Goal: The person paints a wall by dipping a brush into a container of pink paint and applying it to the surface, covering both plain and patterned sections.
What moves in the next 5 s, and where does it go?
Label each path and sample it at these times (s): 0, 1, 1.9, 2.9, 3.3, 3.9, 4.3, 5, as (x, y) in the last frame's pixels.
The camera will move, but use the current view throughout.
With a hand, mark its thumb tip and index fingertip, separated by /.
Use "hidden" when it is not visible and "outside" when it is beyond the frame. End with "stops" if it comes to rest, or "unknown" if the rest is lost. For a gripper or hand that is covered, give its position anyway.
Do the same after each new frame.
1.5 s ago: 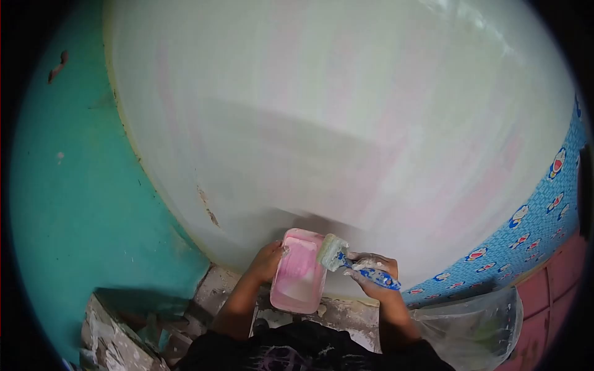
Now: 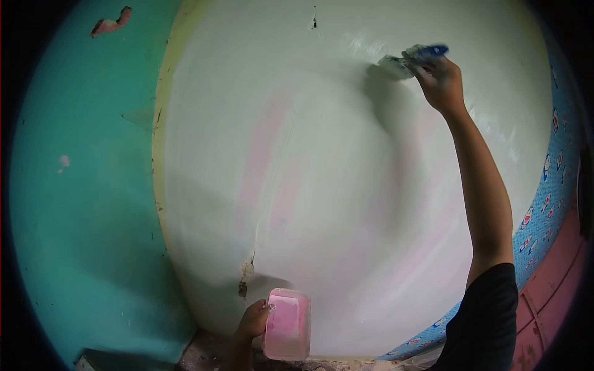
pink plastic paint container: (288, 325) (283, 331) (256, 339) (391, 345) (404, 339) (399, 337) (397, 335) (398, 344)
blue-handled paintbrush: (413, 59) (376, 124) (301, 326) (407, 340) (419, 341) (415, 343) (412, 346) (419, 351)
left hand: (271, 306)/(275, 305) (267, 311)/(273, 311) (237, 324)/(241, 319) (384, 329)/(382, 325) (399, 328)/(393, 322) (396, 325)/(389, 319) (394, 323)/(387, 317) (394, 333)/(389, 329)
right hand: (407, 61)/(410, 52) (376, 133)/(375, 123) (301, 327)/(301, 323) (406, 341)/(404, 339) (419, 343)/(416, 342) (415, 345)/(411, 344) (413, 348)/(410, 347) (419, 354)/(416, 350)

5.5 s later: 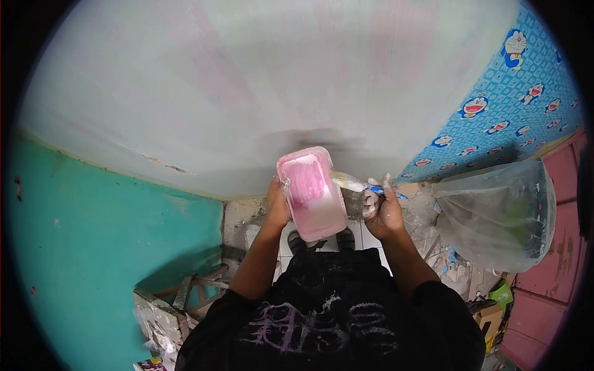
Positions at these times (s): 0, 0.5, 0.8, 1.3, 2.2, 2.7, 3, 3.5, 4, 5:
pink plastic paint container: (312, 194) (312, 205) (298, 208) (267, 210) (259, 190) (337, 135) (400, 114) (425, 116) (440, 147) (430, 166)
blue-handled paintbrush: (367, 188) (417, 182) (423, 163) hidden hidden hidden hidden hidden (546, 60) hidden
left hand: (287, 179)/(299, 171) (288, 190)/(295, 182) (277, 195)/(281, 185) (241, 198)/(248, 188) (226, 185)/(238, 174) (292, 133)/(306, 124) (365, 104)/(368, 96) (399, 106)/(396, 101) (417, 131)/(412, 121) (407, 148)/(397, 134)
right hand: (388, 177)/(371, 181) (443, 177)/(428, 178) (430, 172)/(427, 162) unknown

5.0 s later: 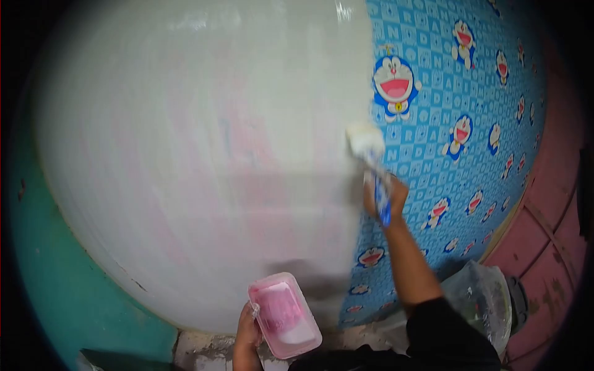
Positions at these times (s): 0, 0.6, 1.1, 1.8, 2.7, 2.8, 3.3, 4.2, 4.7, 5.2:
pink plastic paint container: (285, 315) (280, 325) (252, 346) (236, 365) (211, 367) (207, 368) outside (211, 364) (198, 351) (180, 343)
blue-handled paintbrush: (375, 168) (363, 255) (367, 236) (324, 344) outside outside outside (236, 365) (240, 321) (209, 306)
left hand: (255, 304)/(263, 294) (254, 314)/(259, 304) (226, 335)/(232, 324) (217, 356)/(220, 347) (194, 360)/(197, 350) (189, 359)/(194, 350) (181, 361)/(186, 351) (195, 357)/(197, 349) (181, 347)/(182, 340) (165, 338)/(168, 332)
right hand: (369, 181)/(370, 170) (362, 256)/(363, 251) (364, 242)/(365, 231) (330, 344)/(321, 341) outside outside/(204, 370) outside (255, 355)/(237, 358) (244, 323)/(244, 323) (204, 305)/(205, 306)

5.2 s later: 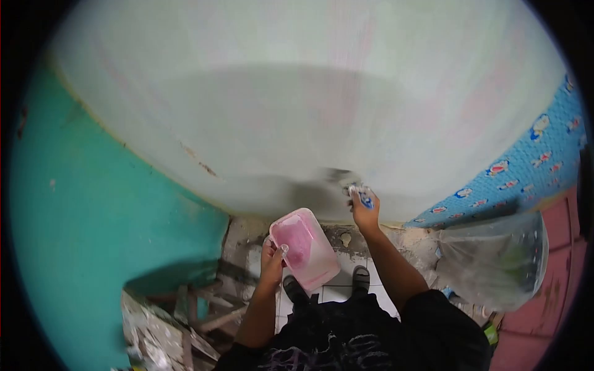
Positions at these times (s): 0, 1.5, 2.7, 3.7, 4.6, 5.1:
pink plastic paint container: (304, 249) (261, 232) (257, 246) (248, 245) (250, 241) (238, 228)
blue-handled paintbrush: (357, 190) (359, 161) (313, 211) (307, 209) (312, 218) (301, 149)
left hand: (283, 245)/(280, 234) (243, 230)/(246, 216) (245, 245)/(242, 234) (236, 243)/(235, 233) (236, 241)/(235, 229) (212, 213)/(221, 200)
right hand: (352, 190)/(350, 191) (348, 173)/(350, 165) (309, 212)/(312, 211) (302, 208)/(306, 206) (306, 217)/(310, 216) (299, 161)/(292, 151)

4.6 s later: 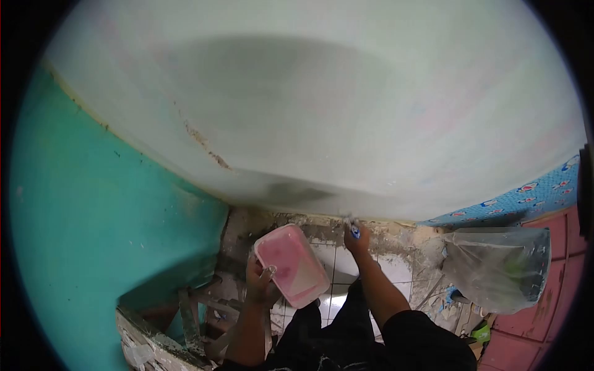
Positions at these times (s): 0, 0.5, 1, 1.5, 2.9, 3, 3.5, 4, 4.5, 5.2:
pink plastic paint container: (291, 265) (294, 264) (308, 276) (298, 307) (302, 212) (299, 209) (283, 237) (284, 215) (273, 223) (269, 226)
blue-handled paintbrush: (353, 226) (487, 196) hidden hidden hidden hidden hidden hidden hidden hidden
left hand: (273, 268)/(269, 249) (254, 245)/(265, 222) (246, 245)/(272, 211) (232, 272)/(274, 243) (243, 167)/(280, 133) (250, 171)/(280, 140) (226, 178)/(256, 145) (238, 178)/(253, 152) (225, 188)/(238, 161) (222, 192)/(233, 160)
right hand: (346, 225)/(349, 224) (478, 211)/(475, 196) unknown

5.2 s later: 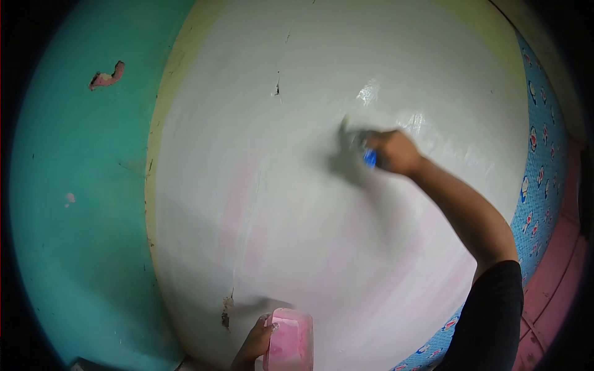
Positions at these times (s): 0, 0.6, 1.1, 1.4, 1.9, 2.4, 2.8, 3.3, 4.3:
pink plastic paint container: (289, 341) (290, 340) (291, 338) (291, 336) (297, 336) (300, 339) (296, 348) (346, 370) (449, 368)
blue-handled paintbrush: (359, 143) (355, 152) (389, 81) (370, 148) (358, 200) (394, 116) (353, 333) outside outside
left hand: (275, 325)/(274, 316) (277, 322)/(278, 313) (276, 323)/(276, 313) (275, 319)/(276, 309) (283, 320)/(289, 309) (286, 323)/(289, 314) (278, 332)/(278, 320) (335, 355)/(334, 342) (455, 350)/(451, 347)
right hand: (373, 153)/(361, 143) (370, 161)/(354, 149) (397, 89)/(392, 77) (371, 157)/(366, 148) (366, 212)/(357, 203) (405, 130)/(395, 115) (357, 340)/(356, 337) outside outside

